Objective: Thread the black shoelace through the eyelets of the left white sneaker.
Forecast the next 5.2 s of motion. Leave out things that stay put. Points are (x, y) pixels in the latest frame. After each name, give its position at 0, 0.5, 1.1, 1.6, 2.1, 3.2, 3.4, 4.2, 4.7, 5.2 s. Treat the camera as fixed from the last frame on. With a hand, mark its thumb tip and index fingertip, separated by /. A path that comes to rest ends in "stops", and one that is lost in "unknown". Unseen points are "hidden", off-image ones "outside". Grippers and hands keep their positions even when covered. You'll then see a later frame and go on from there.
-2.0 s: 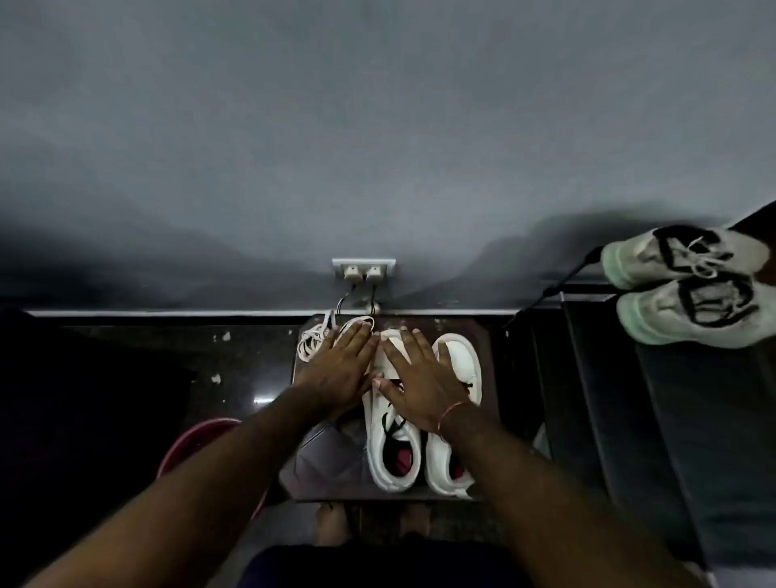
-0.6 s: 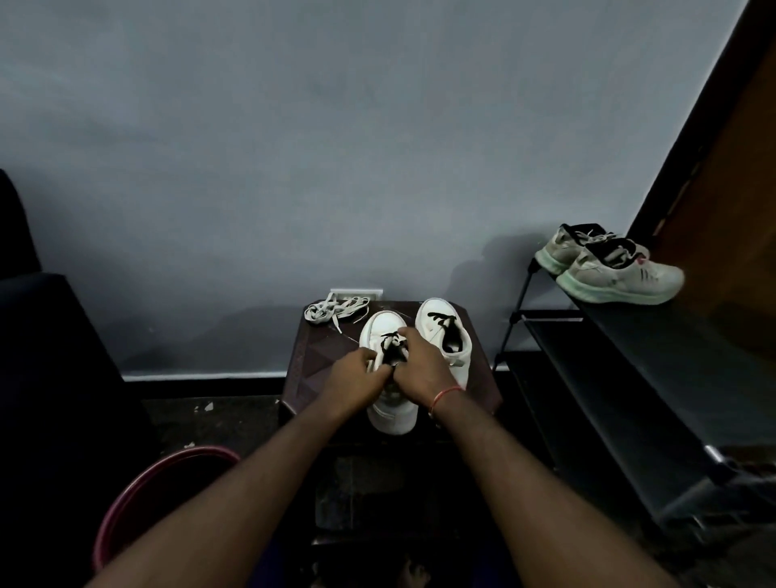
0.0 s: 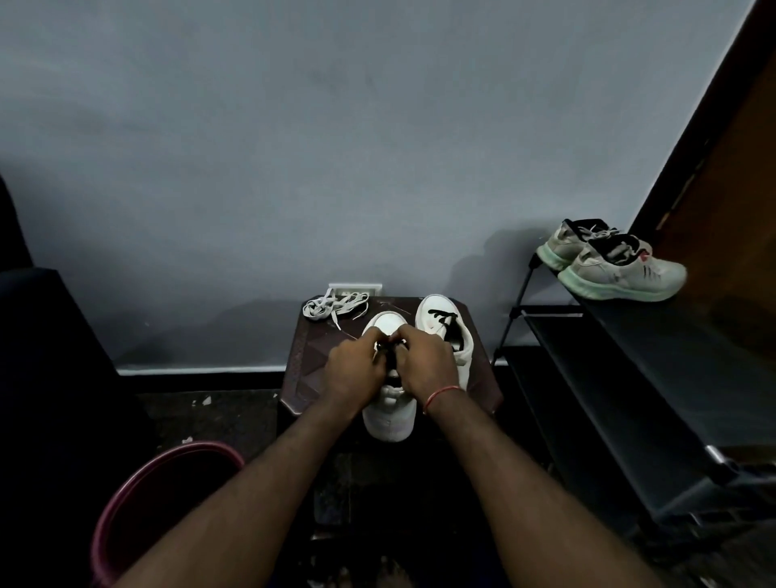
white sneaker: (389, 378) (389, 377) (386, 375) (392, 374) (393, 373) (379, 393) (382, 395) stops
black shoelace: (388, 344) (385, 335) (357, 344) (409, 335) (445, 300) (381, 358) (384, 369) (390, 371) (387, 365) (397, 373)
left hand: (384, 347)/(382, 339) (380, 316)/(383, 330) (363, 323)/(366, 317) (387, 361)/(389, 340) (392, 358)/(393, 343) (365, 367)/(356, 372) (375, 385)/(378, 362) (388, 372)/(387, 362) (371, 346)/(385, 333) (390, 366)/(400, 357)
right hand: (398, 344)/(391, 340) (402, 342)/(394, 339) (404, 342)/(397, 339) (430, 295)/(419, 308) (476, 225)/(469, 220) (401, 373)/(405, 361) (398, 380)/(401, 363) (393, 382)/(394, 372) (394, 381)/(394, 374) (396, 373)/(399, 364)

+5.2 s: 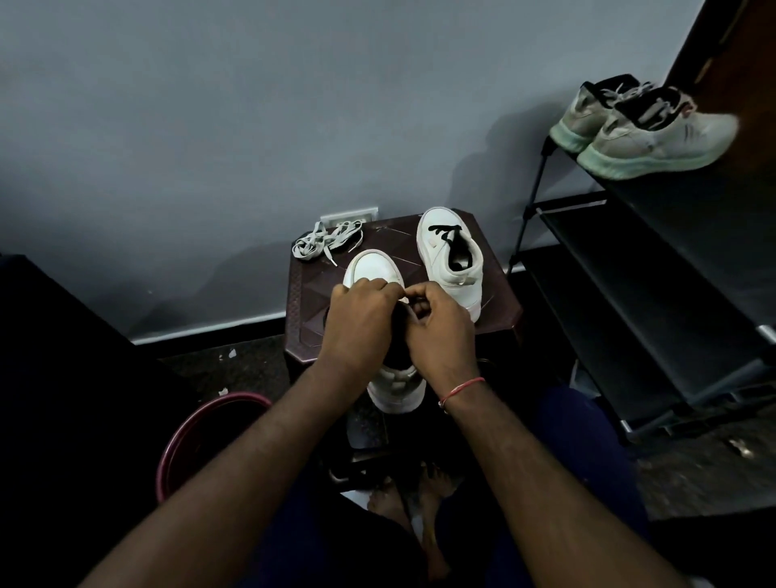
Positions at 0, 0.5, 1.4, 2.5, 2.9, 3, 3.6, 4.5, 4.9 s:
black shoelace: (399, 306) (376, 300) (344, 291) (361, 298) (377, 300) (377, 300) (379, 298) (376, 291) (371, 295)
left hand: (390, 300)/(401, 288) (346, 268)/(353, 264) (246, 250)/(251, 250) (297, 236)/(302, 240) (347, 292)/(319, 258) (380, 321)/(366, 303) (366, 308)/(362, 313) (370, 306)/(369, 296) (369, 313)/(370, 297)
right hand: (398, 306)/(400, 295) (395, 314)/(403, 293) (395, 312)/(405, 295) (400, 307)/(413, 289) (395, 314)/(399, 307) (391, 313)/(397, 309) (406, 315)/(389, 296) (380, 300)/(371, 279) (370, 307)/(376, 290)

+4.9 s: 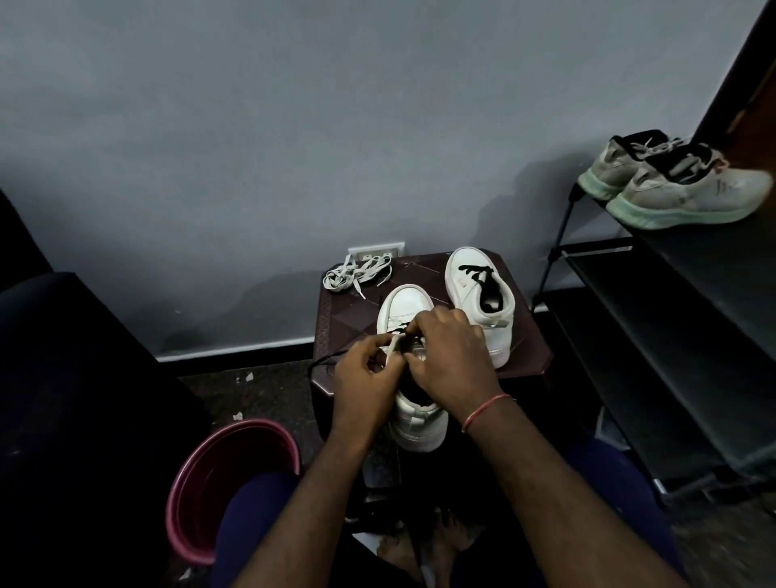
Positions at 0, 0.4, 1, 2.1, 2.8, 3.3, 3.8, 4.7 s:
left hand: (402, 351)/(403, 334) (401, 350)/(402, 338) (401, 352)/(401, 341) (401, 349)/(401, 340) (403, 360)/(406, 345) (408, 358)/(408, 344) (404, 363)/(411, 343) (410, 376)/(412, 353)
right hand: (402, 345)/(408, 328) (455, 307)/(458, 309) (405, 340)/(406, 339) (459, 294)/(461, 301) (423, 339)/(427, 330) (417, 282)/(393, 273) (423, 346)/(420, 352) (421, 345)/(429, 355)

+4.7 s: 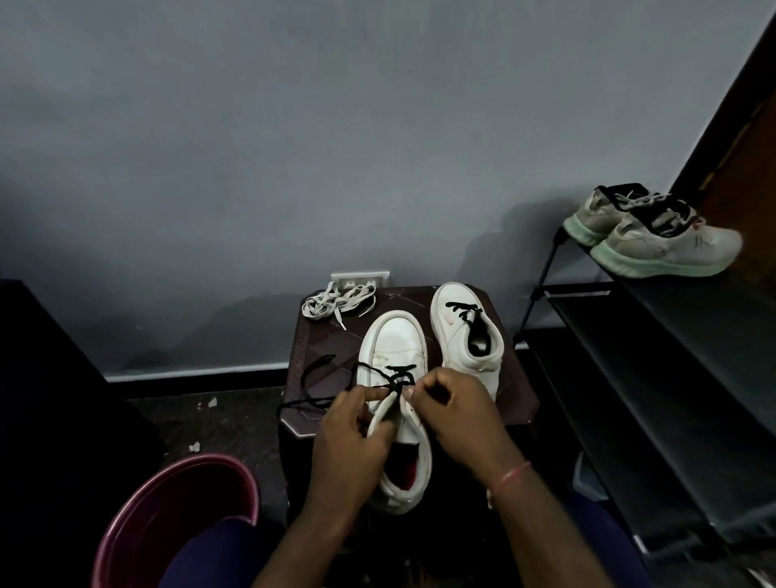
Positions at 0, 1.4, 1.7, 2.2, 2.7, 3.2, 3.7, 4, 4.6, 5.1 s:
black shoelace: (395, 378) (404, 378) (405, 379) (411, 381) (406, 378) (405, 379) (400, 376) (398, 375) (395, 378) (391, 381)
left hand: (391, 423)/(394, 397) (389, 420)/(393, 399) (387, 422)/(392, 398) (386, 423)/(394, 397) (385, 420)/(393, 396) (393, 424)/(397, 386) (402, 391)/(397, 397) (394, 387)/(394, 395) (388, 383)/(391, 393) (378, 364)/(378, 384)
right hand: (404, 388)/(412, 399) (409, 386)/(421, 402) (432, 353)/(437, 366) (457, 331)/(459, 342) (427, 348)/(429, 361) (402, 411)/(408, 354) (405, 408)/(403, 381) (399, 387)/(411, 373) (403, 398)/(410, 381) (404, 400)/(412, 382)

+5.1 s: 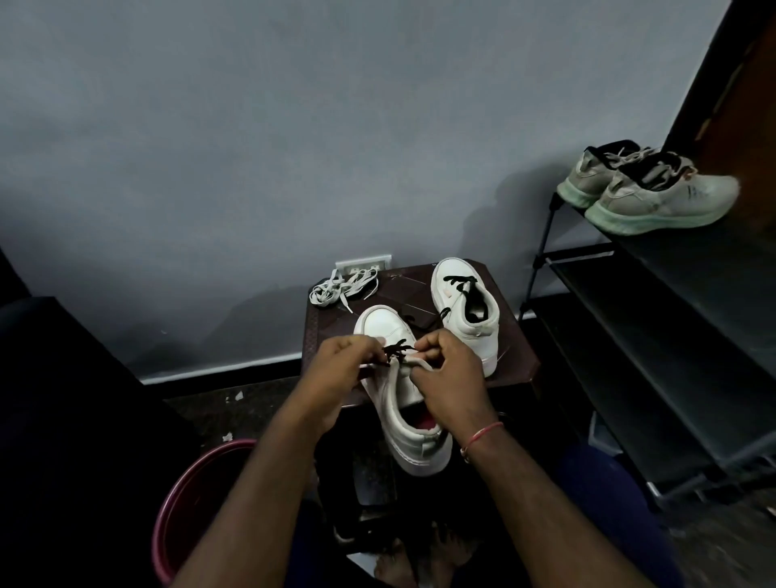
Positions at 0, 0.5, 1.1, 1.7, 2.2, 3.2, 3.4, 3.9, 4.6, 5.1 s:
black shoelace: (394, 352) (386, 348) (388, 350) (385, 343) (390, 346) (381, 350) (379, 350) (399, 351) (408, 360) (406, 362)
left hand: (381, 338)/(383, 356) (345, 328)/(353, 321) (387, 367)/(377, 389) (341, 328)/(347, 348) (390, 361)/(384, 379) (355, 357)/(317, 325) (407, 390)/(392, 343) (401, 398)/(396, 369) (389, 393)/(392, 373) (395, 393)/(395, 375)
right hand: (409, 369)/(415, 352) (413, 367)/(415, 349) (412, 365)/(414, 350) (405, 367)/(414, 351) (411, 366)/(416, 352) (405, 379)/(415, 364) (406, 382)/(413, 364) (426, 330)/(421, 331) (438, 323)/(443, 281) (412, 391)/(417, 339)

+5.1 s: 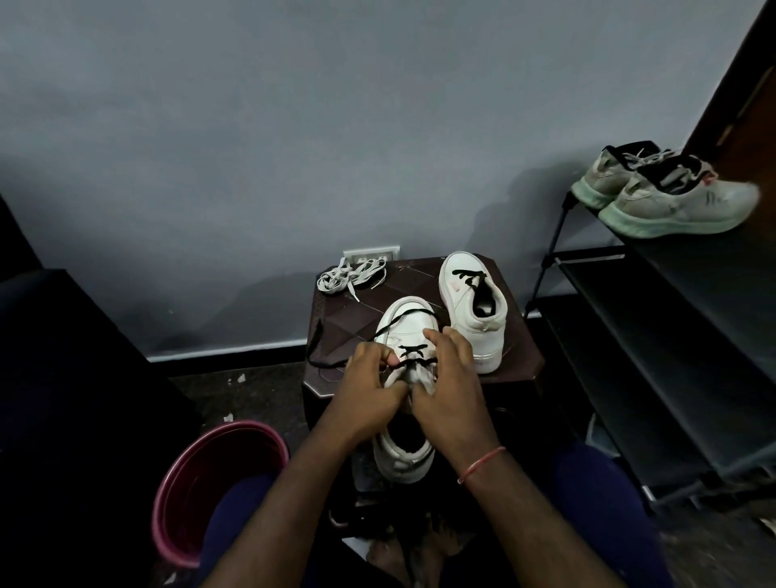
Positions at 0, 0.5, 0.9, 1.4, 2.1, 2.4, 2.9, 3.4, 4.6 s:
black shoelace: (411, 353) (406, 350) (354, 345) (383, 339) (410, 352) (339, 347) (406, 341) (413, 345) (404, 339)
left hand: (399, 383)/(400, 365) (390, 360)/(385, 365) (302, 323)/(299, 332) (410, 388)/(403, 359) (393, 365)/(405, 348) (421, 347)/(419, 334) (394, 339)/(400, 314) (412, 328)/(415, 325) (397, 304)/(403, 309)
right hand: (416, 381)/(424, 331) (421, 377)/(428, 332) (419, 374)/(428, 341) (418, 371)/(426, 364) (434, 358)/(440, 360) (429, 352)/(437, 356) (434, 353)/(440, 357) (431, 354)/(436, 356) (430, 353)/(425, 348)

